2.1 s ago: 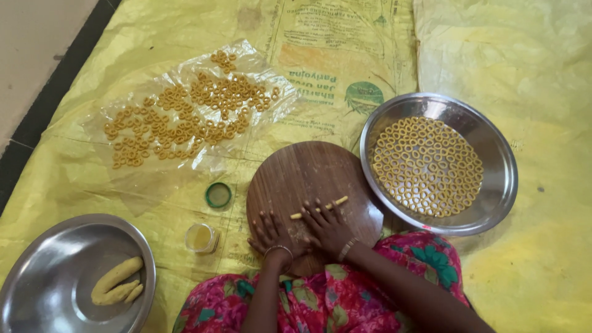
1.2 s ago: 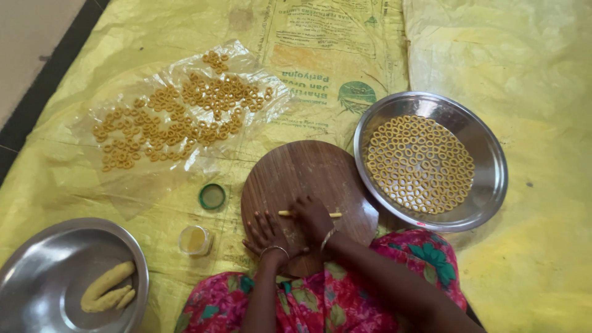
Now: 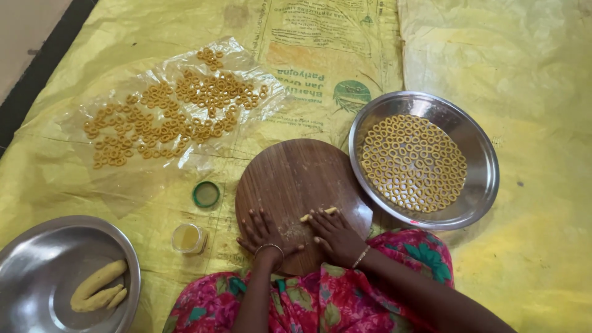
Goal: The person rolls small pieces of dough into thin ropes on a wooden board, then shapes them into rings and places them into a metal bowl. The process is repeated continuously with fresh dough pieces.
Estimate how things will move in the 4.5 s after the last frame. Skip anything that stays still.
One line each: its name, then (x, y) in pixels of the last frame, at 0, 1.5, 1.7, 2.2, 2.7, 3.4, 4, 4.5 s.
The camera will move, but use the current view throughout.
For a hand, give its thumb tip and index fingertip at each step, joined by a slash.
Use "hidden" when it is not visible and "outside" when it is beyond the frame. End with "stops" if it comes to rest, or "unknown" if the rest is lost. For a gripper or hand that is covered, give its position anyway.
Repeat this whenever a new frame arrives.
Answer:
small yellow dough piece: (318, 215) (313, 192) (308, 187) (312, 186) (322, 193) (324, 196) hidden hidden
left hand: (306, 248)/(260, 210) (296, 227)/(262, 209) (295, 226)/(262, 208) (293, 227)/(261, 207) (364, 272)/(350, 268) (312, 267)/(309, 261) (296, 238)/(254, 208) (295, 238)/(254, 209)
right hand: (318, 240)/(311, 216) (286, 207)/(281, 182) (277, 187)/(275, 164) (315, 191)/(315, 187) (323, 205)/(324, 182) (320, 205)/(323, 189) (304, 206)/(302, 182) (296, 206)/(303, 180)

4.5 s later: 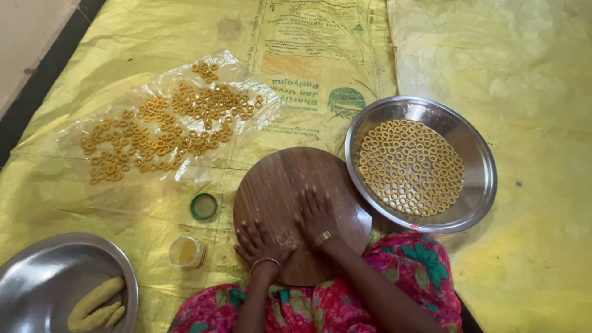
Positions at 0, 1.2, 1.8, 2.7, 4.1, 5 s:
small yellow dough piece: hidden hidden (313, 217) hidden (303, 211) (304, 204)
left hand: (295, 247)/(254, 220) (287, 243)/(255, 220) (267, 238)/(227, 231) (268, 248)/(226, 239) (268, 242)/(234, 240) (267, 241)/(230, 239)
right hand: (295, 216)/(302, 190) (282, 217)/(284, 189) (325, 221)/(318, 211) (274, 177)/(278, 153) (317, 219)/(310, 209) (283, 229)/(287, 203)

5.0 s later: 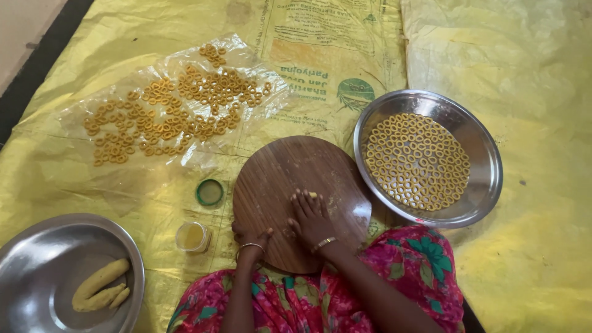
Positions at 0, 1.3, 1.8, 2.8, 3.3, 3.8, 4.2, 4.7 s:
small yellow dough piece: (311, 195) (315, 203) (316, 203) (317, 204) (325, 196) (325, 198) stops
left hand: (272, 231)/(234, 228) (264, 240)/(245, 211) stops
right hand: (289, 219)/(294, 194) (321, 200)/(318, 194) (265, 178)/(267, 152) (299, 236)/(292, 208) (326, 210)/(321, 193) (299, 198)/(308, 170) (294, 188)/(299, 160) (310, 229)/(306, 207)

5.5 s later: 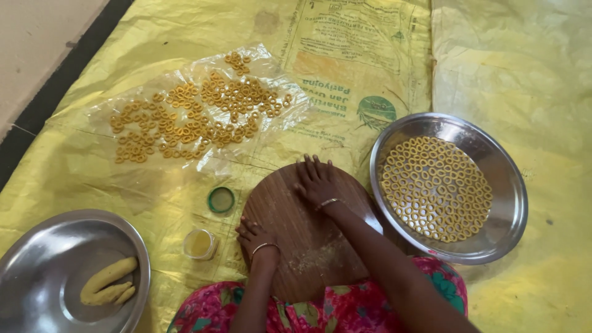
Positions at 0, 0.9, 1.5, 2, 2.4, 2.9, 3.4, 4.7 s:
small yellow dough piece: hidden hidden (334, 219) (330, 222) (327, 224) (323, 227) hidden (321, 231)
right hand: (298, 189)/(301, 164) (291, 208)/(300, 181) (340, 229)/(339, 213) (308, 197)/(319, 170) (308, 222)/(310, 195) (309, 248)/(303, 227) (324, 223)/(325, 199) (305, 264)/(303, 234)

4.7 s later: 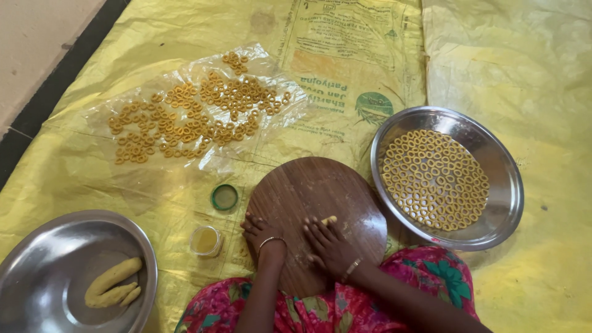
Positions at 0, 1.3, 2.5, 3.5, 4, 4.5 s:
small yellow dough piece: (325, 222) (300, 193) (327, 221) (319, 211) (314, 221) (303, 196)
right hand: (310, 255)/(307, 226) (286, 180)/(290, 158) (341, 236)/(341, 208) (303, 235)/(297, 210) (299, 252)/(292, 227) (274, 192)/(278, 167)

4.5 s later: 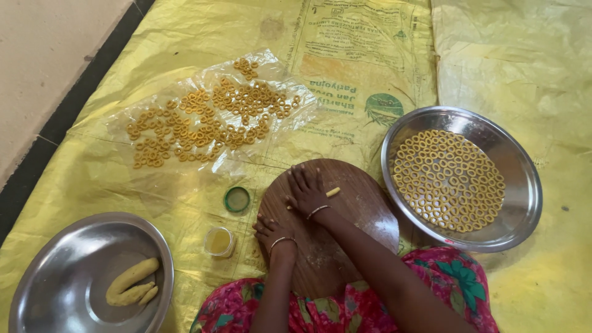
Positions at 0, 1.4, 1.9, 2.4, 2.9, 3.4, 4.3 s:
small yellow dough piece: (314, 200) (327, 228) (316, 198) (335, 225) (325, 200) (334, 212) (335, 214)
left hand: (284, 236)/(270, 218) (286, 255)/(269, 217) (285, 241)/(269, 218) (286, 253)/(269, 217) (286, 255)/(270, 218) (291, 257)/(271, 216) (290, 245)/(272, 216)
right hand: (286, 196)/(290, 171) (339, 247)/(343, 219) (313, 191)/(322, 164) (353, 247)/(355, 218) (325, 198)/(328, 172) (332, 232)/(333, 202) (319, 241)/(317, 212)

